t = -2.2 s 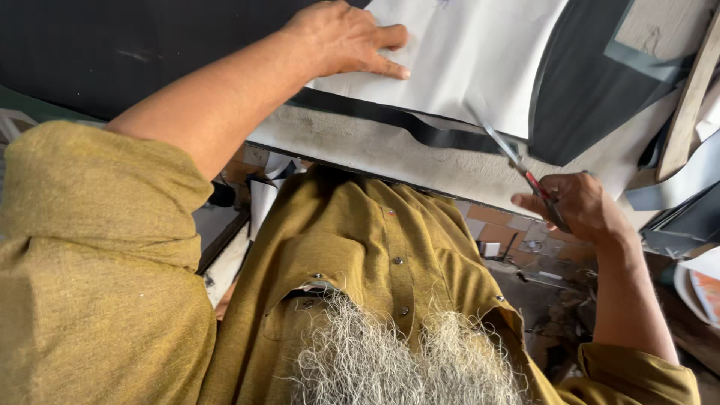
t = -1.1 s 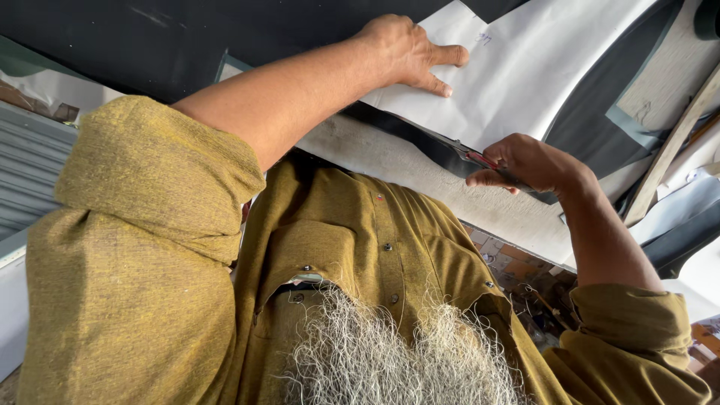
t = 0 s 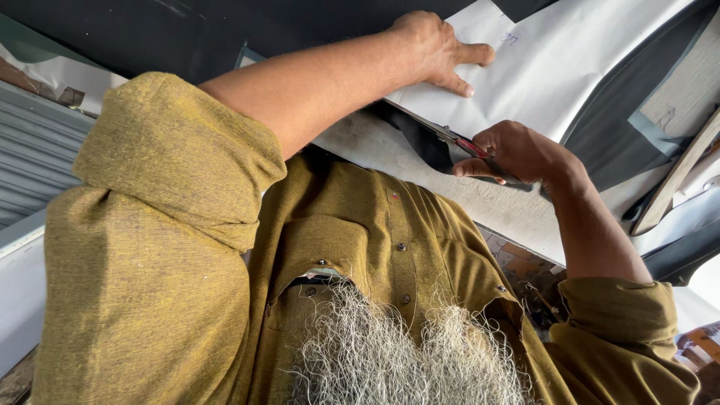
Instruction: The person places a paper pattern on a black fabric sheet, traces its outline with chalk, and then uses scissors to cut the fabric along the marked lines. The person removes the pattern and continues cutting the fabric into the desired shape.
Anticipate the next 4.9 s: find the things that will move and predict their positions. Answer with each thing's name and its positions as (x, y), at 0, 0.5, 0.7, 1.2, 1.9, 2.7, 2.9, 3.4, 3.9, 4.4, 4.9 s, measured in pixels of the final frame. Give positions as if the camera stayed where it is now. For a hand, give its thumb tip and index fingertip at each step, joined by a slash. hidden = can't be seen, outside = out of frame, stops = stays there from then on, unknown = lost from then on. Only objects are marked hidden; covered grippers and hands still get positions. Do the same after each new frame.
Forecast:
red-handled scissors: (450, 135) (437, 132) (437, 134) (423, 129) (404, 131) (544, 246) (627, 201) (654, 191) stops
white paper pattern: (534, 70) (534, 70) (534, 70) (534, 70) (534, 70) (534, 70) (534, 70) (613, 125) (562, 116) (538, 99) (520, 107)
left hand: (430, 72)/(470, 92) (409, 64)/(463, 98) (423, 74)/(475, 90) (422, 73)/(473, 93) (418, 67)/(463, 99) (468, 166)/(517, 140) (499, 181)/(523, 149) (528, 178)/(549, 153) (512, 159)/(527, 133) (680, 64)/(710, 42) (676, 79)/outside
right hand: (457, 175)/(485, 173) (442, 168)/(471, 169) (442, 170)/(473, 167) (423, 168)/(454, 166) (402, 171)/(450, 162) (525, 281)/(530, 295) (592, 239)/(603, 261) (573, 190)/(600, 160) (558, 140)/(608, 93) (548, 138)/(585, 102) (544, 166)/(574, 125)

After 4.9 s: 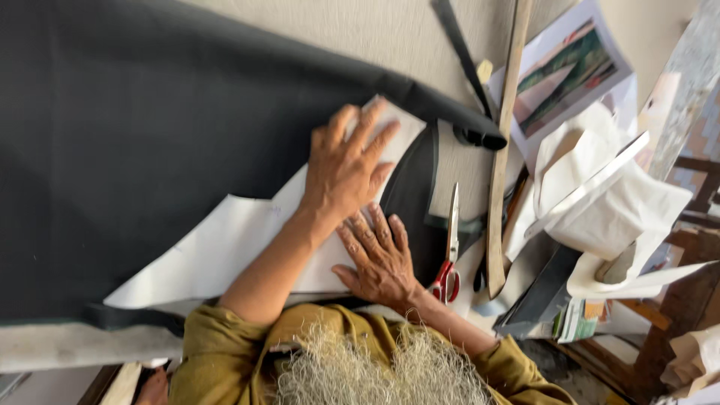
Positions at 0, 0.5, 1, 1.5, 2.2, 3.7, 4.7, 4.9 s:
pale tailor's chalk: hidden hidden hidden hidden hidden (264, 193) (334, 153) (332, 150)
left hand: (391, 168)/(396, 126) (384, 154)/(368, 115) unknown
right hand: (336, 263)/(341, 220) (368, 302)/(368, 287) (368, 300)/(368, 294) (367, 297)/(368, 296) (411, 247)/(407, 243) (273, 182)/(262, 185) (335, 152)/(338, 152) (334, 150)/(339, 152)

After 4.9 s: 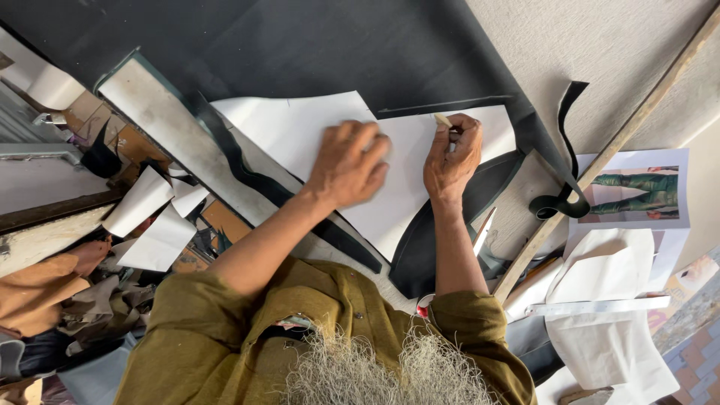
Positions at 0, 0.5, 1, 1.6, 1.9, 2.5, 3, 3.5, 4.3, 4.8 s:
pale tailor's chalk: (443, 119) (386, 117) (387, 108) (374, 73) (355, 79) (349, 81) (355, 81) (324, 84) (364, 87) (334, 83)
left hand: (386, 167)/(382, 148) (367, 170)/(368, 123) (368, 173)/(369, 124) (371, 171)/(369, 123) (373, 171)/(372, 125) (373, 172)/(371, 125) (374, 171)/(372, 125) (374, 171)/(367, 135) (319, 166)/(317, 125) (297, 194)/(303, 138)
right hand: (445, 121)/(447, 124) (393, 123)/(395, 116) (389, 116)/(392, 109) (379, 77)/(381, 69) (365, 76)/(365, 74) (365, 74)/(360, 78) (365, 78)/(365, 74) (333, 79)/(332, 75) (366, 88)/(376, 92) (342, 85)/(342, 82)

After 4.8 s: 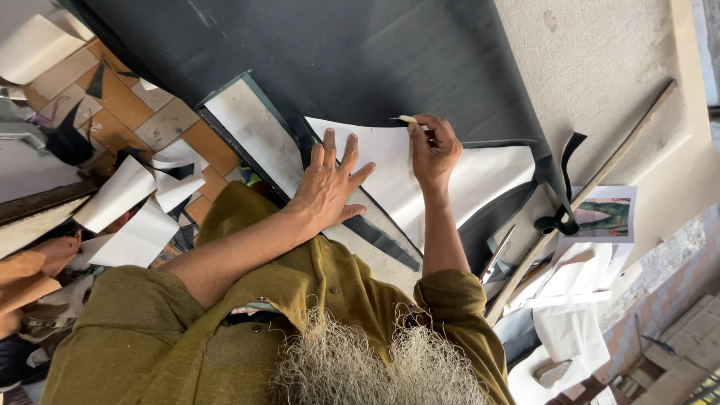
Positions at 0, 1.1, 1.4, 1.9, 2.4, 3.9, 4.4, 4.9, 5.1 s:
pale tailor's chalk: (407, 119) (392, 118) (371, 116) (319, 112) (380, 99) (362, 106) (355, 109) (360, 115) (358, 117)
left hand: (365, 209)/(371, 161) (365, 222)/(373, 167) (366, 224)/(374, 168) (365, 227)/(371, 170) stops
right hand: (414, 122)/(415, 120) (402, 118)/(403, 119) (382, 116)/(382, 116) (327, 112)/(328, 108) (385, 98)/(385, 95) (371, 103)/(368, 99) (361, 111)/(359, 106) (368, 116)/(367, 113) (371, 119)/(369, 118)

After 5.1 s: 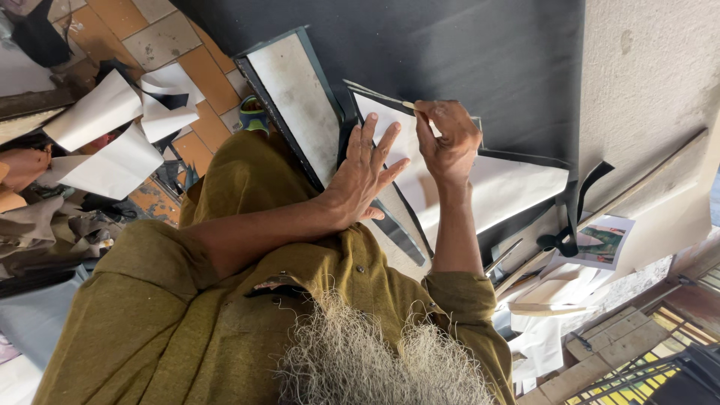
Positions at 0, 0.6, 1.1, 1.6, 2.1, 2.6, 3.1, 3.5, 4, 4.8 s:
white paper pattern: (428, 186) (428, 186) (428, 186) (428, 186) (428, 186) (428, 186) (428, 186) (457, 202) (476, 204) (600, 282)
pale tailor's chalk: (409, 106) (431, 111) (402, 101) (363, 84) (394, 78) (353, 86) (465, 200) (472, 310) (466, 309) (466, 309)
left hand: (381, 220)/(409, 157) (382, 220)/(409, 157) (382, 221)/(409, 157) (380, 222)/(400, 160) (382, 220)/(407, 157) (377, 224)/(392, 164) (380, 214)/(408, 157) (387, 198)/(409, 158) (416, 226)/(464, 219) (567, 296)/(600, 300)
right hand: (423, 110)/(422, 110) (442, 115)/(442, 113) (412, 104)/(413, 101) (371, 87)/(373, 83) (396, 81)/(400, 70) (360, 89)/(362, 81) (466, 203)/(472, 197) (470, 310)/(482, 313) (444, 298)/(464, 297) (493, 313)/(486, 321)

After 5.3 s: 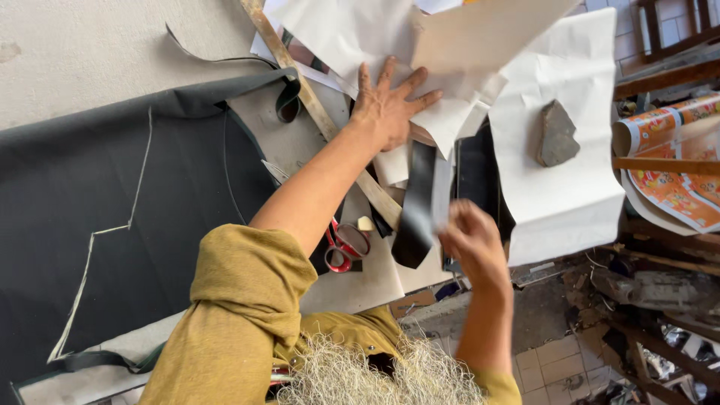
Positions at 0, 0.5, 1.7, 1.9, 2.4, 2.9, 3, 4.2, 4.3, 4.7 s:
white paper pattern: (433, 62) (404, 61) (437, 45) (437, 45) (406, 43) (211, 212) (198, 228) (173, 240) (186, 237) (189, 241)
steel ruler: (442, 197) (461, 118) (444, 65) (445, 62) (451, 73) (425, 135) stops
left hand: (399, 129)/(442, 92) (384, 164)/(406, 120) (260, 243)/(255, 212) (361, 126)/(337, 77) (368, 44)/(380, 26) (187, 271)/(160, 261) (180, 285)/(152, 276) (166, 292)/(158, 273) (166, 238)/(151, 218) (201, 218)/(149, 179)
right hand: (446, 234)/(451, 231) (473, 239)/(476, 218) (435, 133)/(464, 109) (434, 134)/(456, 117) (457, 134)/(455, 128) (348, 195)/(343, 186) (303, 230)/(284, 222) (190, 238)/(167, 201) (214, 225)/(193, 195) (381, 222)/(375, 205)

